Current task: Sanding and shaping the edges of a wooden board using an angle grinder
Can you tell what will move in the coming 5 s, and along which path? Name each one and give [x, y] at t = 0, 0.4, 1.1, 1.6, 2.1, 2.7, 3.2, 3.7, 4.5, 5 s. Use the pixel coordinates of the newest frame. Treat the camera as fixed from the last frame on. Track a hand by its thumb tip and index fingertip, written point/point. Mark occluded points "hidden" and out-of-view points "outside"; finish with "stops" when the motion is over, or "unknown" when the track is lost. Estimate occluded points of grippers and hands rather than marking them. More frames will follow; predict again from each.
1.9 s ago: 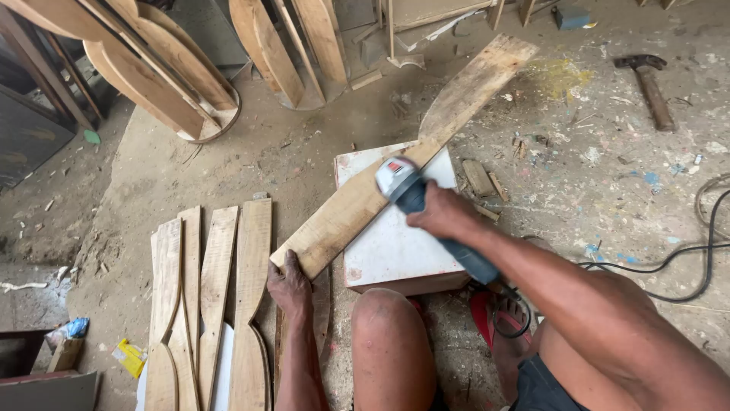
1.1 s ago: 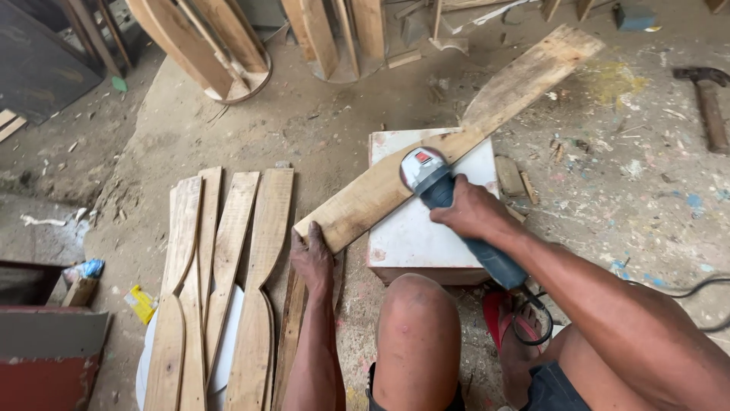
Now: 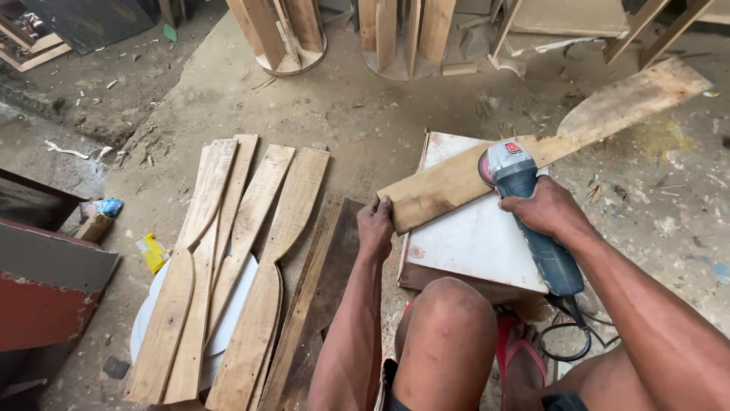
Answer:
blue angle grinder: [533, 215] [479, 224] [504, 201] [488, 215] [539, 209] [501, 239] [519, 237] [536, 233] [566, 224] [546, 232]
right hand: [501, 206]/[532, 194] [450, 222]/[475, 205] [467, 199]/[494, 192] [450, 211]/[479, 198] [502, 202]/[530, 196] [468, 235]/[493, 219] [484, 232]/[512, 219] [500, 224]/[535, 210] [528, 212]/[560, 204] [509, 223]/[538, 213]

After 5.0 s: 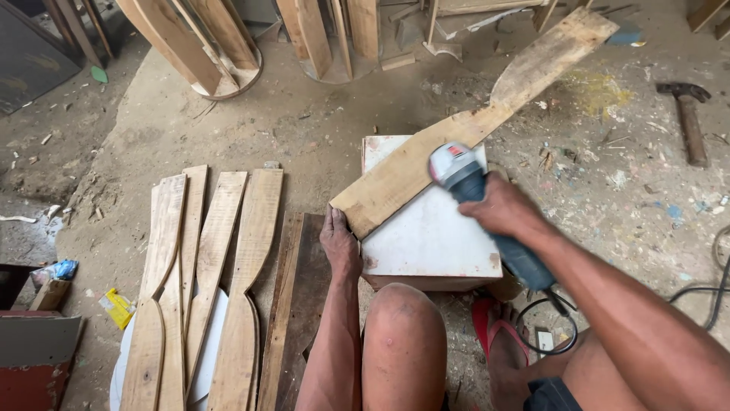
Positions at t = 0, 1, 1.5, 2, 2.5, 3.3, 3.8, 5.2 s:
blue angle grinder: [490, 213] [519, 181] [486, 205] [444, 222] [423, 231] [418, 231] [416, 234] [428, 229]
curved notched wooden board: [479, 121] [420, 112] [463, 113] [471, 108] [469, 112] stops
left hand: [337, 208]/[330, 199] [328, 238]/[322, 222] [349, 215]/[347, 199] [351, 201]/[348, 187] [346, 202]/[349, 191] [353, 226]/[348, 190] [356, 230]/[348, 193] [356, 233]/[349, 195]
right hand: [453, 211]/[481, 195] [497, 179]/[503, 171] [446, 206]/[468, 192] [418, 229]/[436, 204] [394, 242]/[410, 214] [390, 242]/[405, 216] [386, 244]/[402, 219] [403, 232]/[416, 218]

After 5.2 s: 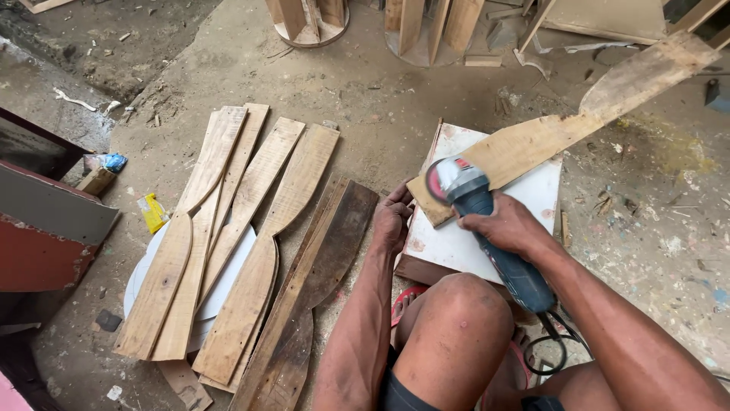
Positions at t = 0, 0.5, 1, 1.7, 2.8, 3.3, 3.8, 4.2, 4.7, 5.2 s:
blue angle grinder: [489, 232] [487, 240] [491, 235] [500, 239] [522, 242] [552, 224] [599, 207] [623, 218] [540, 258] [519, 254]
curved notched wooden board: [567, 128] [567, 125] [565, 126] [566, 125] [565, 125] [568, 126] [491, 154] [431, 227] [448, 225] [452, 221]
left hand: [408, 215]/[411, 176] [409, 216]/[410, 175] [409, 218]/[411, 174] [405, 216]/[407, 175] [406, 215]/[408, 175] [407, 191]/[409, 176] [329, 219]/[333, 228] [269, 260]/[237, 236] [436, 220]/[429, 195] [450, 223]/[431, 216]
right hand: [464, 227]/[478, 217] [459, 240]/[473, 222] [462, 235]/[478, 219] [471, 240]/[487, 224] [493, 239]/[514, 222] [519, 215]/[547, 205] [581, 193]/[588, 197] [618, 199]/[613, 199] [509, 252]/[536, 243] [493, 244]/[516, 237]

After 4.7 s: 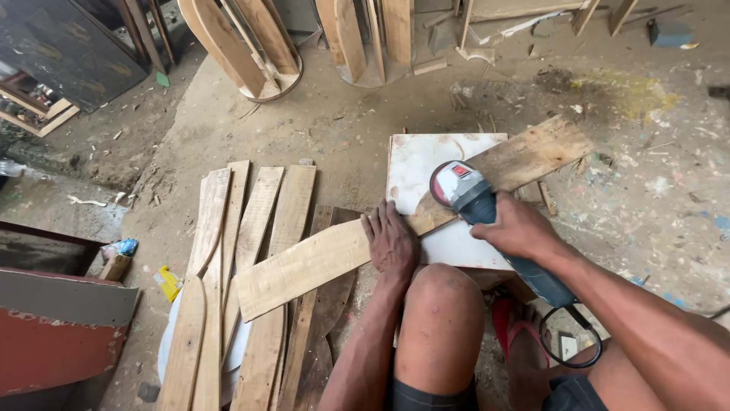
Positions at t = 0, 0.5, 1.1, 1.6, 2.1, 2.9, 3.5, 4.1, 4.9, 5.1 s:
blue angle grinder: [500, 231] [486, 233] [527, 203] [461, 228] [465, 227] [570, 165] [486, 197] [596, 146] [578, 154] [561, 162]
curved notched wooden board: [415, 224] [412, 220] [407, 225] [409, 220] [407, 223] [401, 231] [404, 226] stops
left hand: [403, 223]/[390, 201] [411, 223]/[394, 221] [407, 230]/[394, 238] [407, 237]/[400, 237] [405, 241]/[400, 243] [409, 247]/[402, 239] [422, 257]/[411, 227] [442, 275]/[412, 223] stops
right hand: [468, 234]/[494, 217] [459, 229]/[480, 218] [501, 197]/[517, 198] [436, 227]/[457, 208] [433, 229]/[460, 207] [547, 157]/[557, 160] [454, 192]/[479, 176] [573, 139]/[590, 134] [555, 146]/[567, 149] [531, 161]/[553, 152]

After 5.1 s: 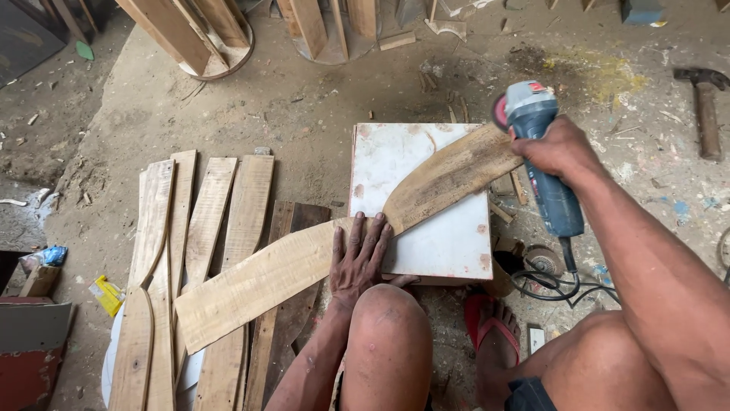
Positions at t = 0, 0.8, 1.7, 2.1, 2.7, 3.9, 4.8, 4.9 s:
blue angle grinder: [543, 158] [551, 144] [558, 133] [539, 162] [508, 188] [502, 197] [568, 144] [570, 143]
left hand: [415, 279]/[390, 225] [416, 277]/[391, 224] [415, 275]/[391, 220] [416, 278]/[393, 222] [415, 277]/[390, 229] [389, 261]/[395, 231] [421, 279]/[389, 226] [419, 280]/[389, 227]
right hand: [512, 156]/[535, 146] [520, 139]/[541, 136] [531, 121]/[553, 124] [503, 154]/[526, 149] [462, 193]/[494, 171] [462, 197]/[496, 179] [548, 128]/[564, 136] [550, 127]/[564, 135]

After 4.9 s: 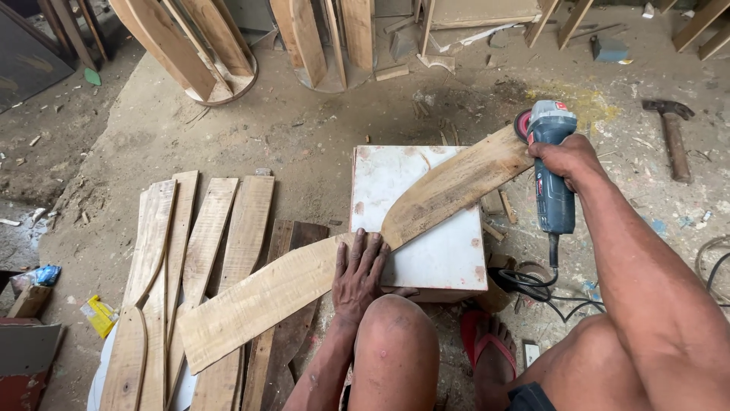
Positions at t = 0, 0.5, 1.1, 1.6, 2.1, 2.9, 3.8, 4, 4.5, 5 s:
blue angle grinder: [552, 166] [543, 173] [461, 228] [459, 255] [543, 203] [458, 241] [519, 208] [472, 228] [462, 255] [457, 263]
left hand: [414, 293]/[385, 243] [404, 287]/[391, 244] [390, 277]/[387, 245] [381, 262]/[372, 241] [382, 260]/[373, 241] [377, 264]/[359, 248] [381, 264]/[359, 250] [380, 262]/[358, 244] [384, 262]/[348, 222] [383, 261]/[348, 224]
right hand: [533, 151]/[546, 159] [514, 169]/[537, 164] [426, 224]/[454, 203] [430, 252]/[452, 231] [508, 196]/[534, 189] [425, 240]/[448, 221] [480, 207]/[506, 197] [437, 224]/[465, 205] [433, 257]/[454, 235] [422, 263]/[447, 237]

